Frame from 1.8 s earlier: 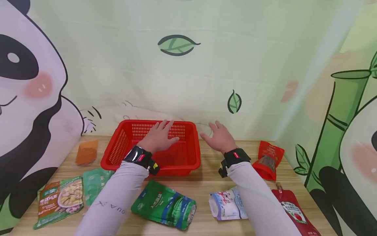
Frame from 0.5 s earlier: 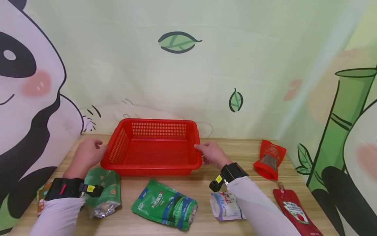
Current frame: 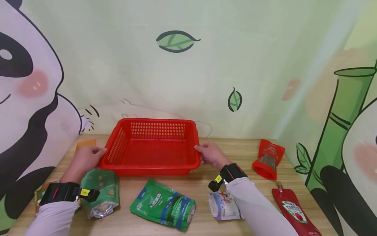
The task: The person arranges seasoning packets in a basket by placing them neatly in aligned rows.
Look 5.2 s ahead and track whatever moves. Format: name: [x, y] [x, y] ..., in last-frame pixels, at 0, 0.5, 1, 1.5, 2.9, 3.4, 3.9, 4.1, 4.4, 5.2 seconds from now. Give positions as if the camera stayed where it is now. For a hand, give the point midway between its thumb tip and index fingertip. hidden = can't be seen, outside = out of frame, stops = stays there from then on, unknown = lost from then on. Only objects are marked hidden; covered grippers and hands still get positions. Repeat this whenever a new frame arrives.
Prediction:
red plastic basket: [151, 147] [158, 148] [171, 148] [182, 148] [191, 148] stops
left hand: [112, 148] [118, 150] [131, 151] [141, 149] [151, 150] [150, 150] [150, 147] [154, 148] [168, 156] [175, 168]
right hand: [192, 146] [197, 146] [209, 146] [217, 146] [226, 146] [226, 145] [226, 145] [227, 145] [228, 146] [232, 143]

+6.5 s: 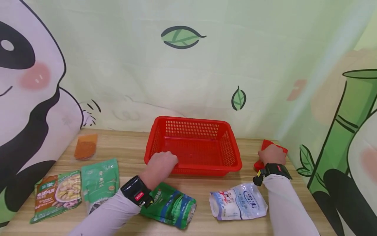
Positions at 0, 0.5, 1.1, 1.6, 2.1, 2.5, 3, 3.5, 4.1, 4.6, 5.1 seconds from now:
red dried chili pouch: [273, 158] [271, 158] [270, 157] [271, 157] [271, 156] [270, 156] [265, 151] [260, 146] [255, 142] [244, 140] [234, 142]
right hand: [255, 153] [255, 158] [256, 161] [256, 161] [257, 161] [257, 160] [254, 155] [253, 150] [248, 146] [239, 145] [231, 147]

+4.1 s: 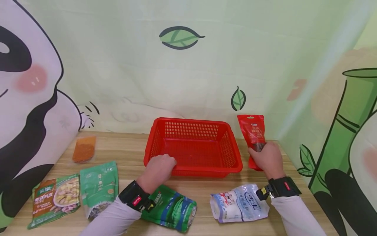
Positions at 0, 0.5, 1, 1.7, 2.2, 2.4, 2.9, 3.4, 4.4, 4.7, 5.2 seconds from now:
red dried chili pouch: [255, 142] [244, 141] [235, 143] [219, 147] [212, 151] [210, 152] [208, 152] [206, 152] [203, 152] stops
left hand: [173, 167] [173, 167] [173, 167] [173, 167] [172, 167] [174, 168] [193, 159] [204, 152] [207, 150] stops
right hand: [249, 147] [239, 146] [231, 148] [218, 153] [212, 157] [210, 157] [208, 157] [205, 157] stops

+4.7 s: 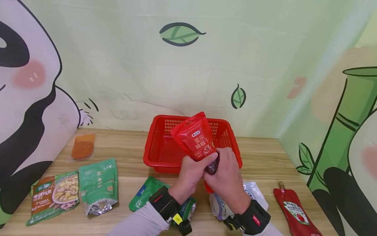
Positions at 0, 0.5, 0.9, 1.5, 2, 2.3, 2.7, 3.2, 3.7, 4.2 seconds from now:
red dried chili pouch: [203, 150] [203, 150] [200, 151] [203, 159] [209, 168] [210, 167] [210, 167] [210, 165] [215, 161] [222, 148]
left hand: [206, 147] [205, 147] [201, 146] [205, 154] [211, 163] [212, 163] [210, 163] [209, 163] [204, 165] [184, 157]
right hand: [203, 157] [202, 157] [201, 158] [206, 149] [204, 150] [205, 149] [205, 148] [205, 147] [209, 145] [217, 134]

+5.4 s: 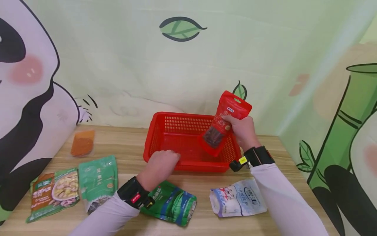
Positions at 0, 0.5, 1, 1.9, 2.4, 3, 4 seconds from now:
right hand: [222, 113] [219, 119] [219, 120] [221, 125] [216, 128] stops

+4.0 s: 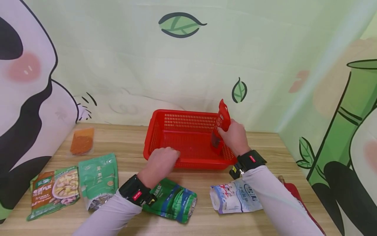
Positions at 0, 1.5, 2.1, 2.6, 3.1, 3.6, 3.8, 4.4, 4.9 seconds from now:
right hand: [216, 126] [223, 129] [215, 145] [214, 177] [213, 189] [216, 191] stops

